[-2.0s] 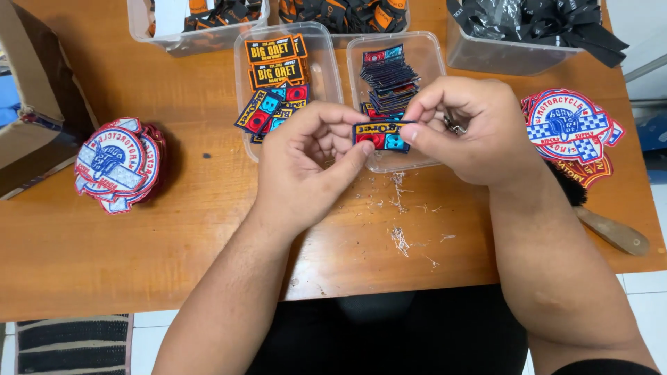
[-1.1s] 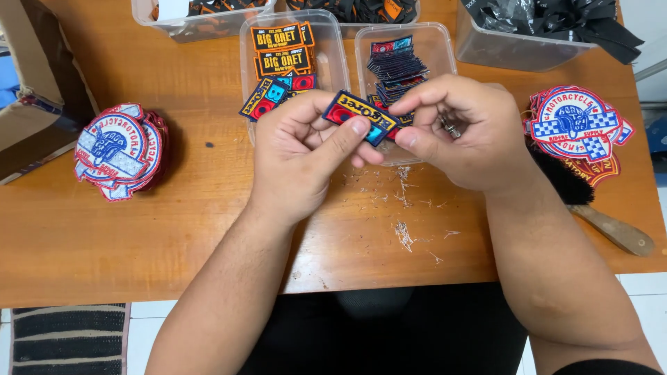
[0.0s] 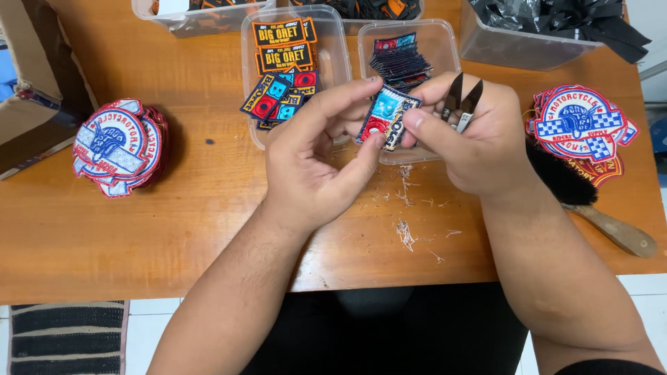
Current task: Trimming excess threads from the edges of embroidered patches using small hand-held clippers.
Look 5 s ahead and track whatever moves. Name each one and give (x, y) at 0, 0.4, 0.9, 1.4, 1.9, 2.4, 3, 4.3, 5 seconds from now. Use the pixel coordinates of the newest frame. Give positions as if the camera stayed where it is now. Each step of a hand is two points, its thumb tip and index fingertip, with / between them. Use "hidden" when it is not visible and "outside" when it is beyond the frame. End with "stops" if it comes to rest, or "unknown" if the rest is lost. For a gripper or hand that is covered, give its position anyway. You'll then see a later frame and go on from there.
rectangular red and blue embroidered patch: (387, 118) (355, 100) (359, 103) (365, 106) (367, 109) (366, 109) (369, 110) (367, 109) (364, 112)
small black thread clippers: (460, 107) (442, 95) (415, 116) (413, 112) (415, 114) (417, 113) (420, 115) (410, 119) (407, 123)
left hand: (383, 134)/(373, 85) (364, 110)/(358, 94) (363, 118)/(358, 88) (370, 122)/(362, 94) (367, 124)/(365, 95) (369, 123)/(364, 95) (378, 124)/(368, 100) (370, 124)/(365, 99) (368, 128)/(369, 94)
right hand: (408, 114)/(407, 116) (431, 96)/(416, 62) (388, 122)/(410, 99) (388, 111)/(415, 98) (389, 113)/(414, 103) (389, 111)/(416, 99) (390, 115)/(414, 96) (383, 126)/(409, 109) (383, 127)/(404, 118)

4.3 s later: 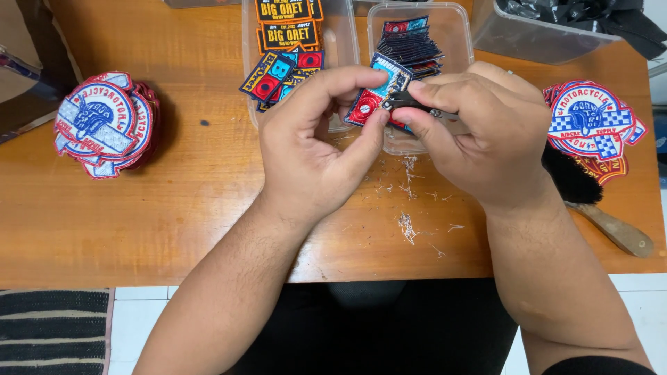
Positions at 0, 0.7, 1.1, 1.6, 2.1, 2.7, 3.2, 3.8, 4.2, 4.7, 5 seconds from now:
right hand: (392, 112)/(421, 95) (393, 113)/(416, 104) (390, 115)/(414, 102) (395, 111)/(419, 106) (405, 102)/(433, 97) (403, 106)/(431, 97) (403, 106)/(428, 99) (395, 109)/(430, 100) stops

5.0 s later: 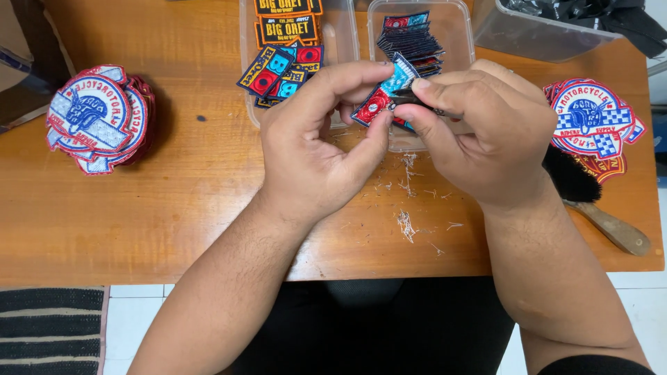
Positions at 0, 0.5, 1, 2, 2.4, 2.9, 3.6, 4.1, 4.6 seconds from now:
rectangular red and blue embroidered patch: (386, 92) (387, 92) (385, 94) (382, 96) (381, 96) (372, 87) (366, 96) stops
small black thread clippers: (425, 102) (426, 102) (425, 103) (419, 106) (419, 107) (444, 92) (442, 100) (440, 105) (438, 106)
left hand: (387, 111)/(384, 72) (389, 113)/(384, 72) (384, 115)/(385, 72) (378, 114)/(387, 77) (379, 115)/(388, 77) (376, 106)/(366, 62) (368, 98)/(372, 68) stops
right hand: (396, 108)/(423, 94) (396, 107)/(424, 97) (397, 107)/(426, 98) (394, 110)/(418, 98) (392, 108)/(419, 99) (411, 94)/(442, 81) (409, 104)/(442, 92) (406, 104)/(436, 97) (403, 106)/(434, 96)

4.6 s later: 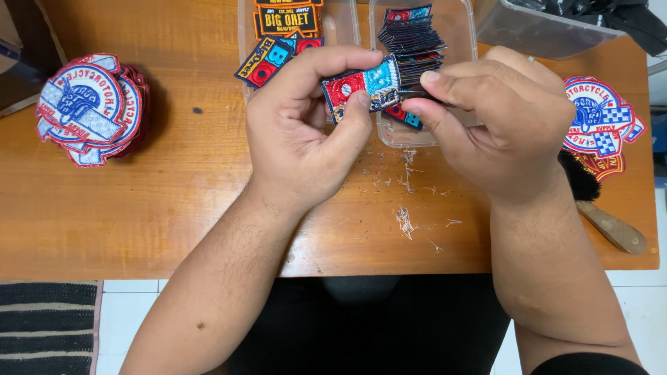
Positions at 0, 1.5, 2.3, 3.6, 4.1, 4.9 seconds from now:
right hand: (402, 97)/(433, 87) (394, 101)/(424, 92) (405, 112)/(419, 94) (395, 105)/(423, 87) (394, 102)/(424, 89) (399, 97)/(427, 86)

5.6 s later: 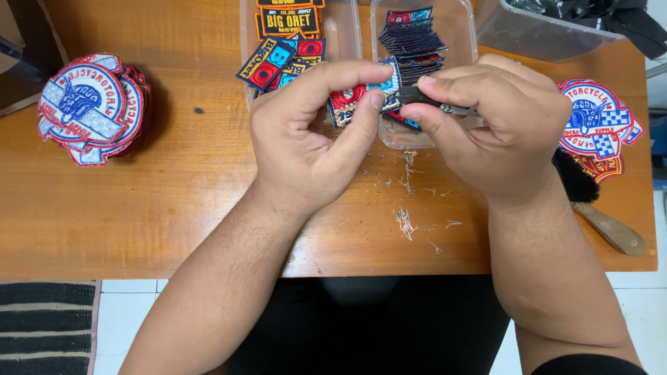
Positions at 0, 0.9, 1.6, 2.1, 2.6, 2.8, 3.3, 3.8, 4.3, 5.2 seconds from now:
small black thread clippers: (431, 101) (428, 103) (425, 101) (432, 100) (427, 108) (423, 111) (423, 112) (425, 112) (425, 117) (432, 103)
left hand: (375, 90)/(382, 73) (376, 92)/(386, 76) (377, 91)/(383, 75) (374, 90)/(384, 74) (375, 94)/(388, 82) (374, 95)/(391, 82) (374, 97)/(390, 81) (374, 96)/(388, 80) (376, 90)/(390, 94) (384, 104)/(388, 69)
right hand: (398, 105)/(428, 89) (397, 107)/(428, 91) (391, 108)/(421, 92) (399, 102)/(430, 90) (393, 118)/(422, 99) (392, 121)/(418, 102) (393, 122)/(419, 105) (396, 121)/(420, 104) (397, 127)/(421, 110) (402, 107)/(431, 94)

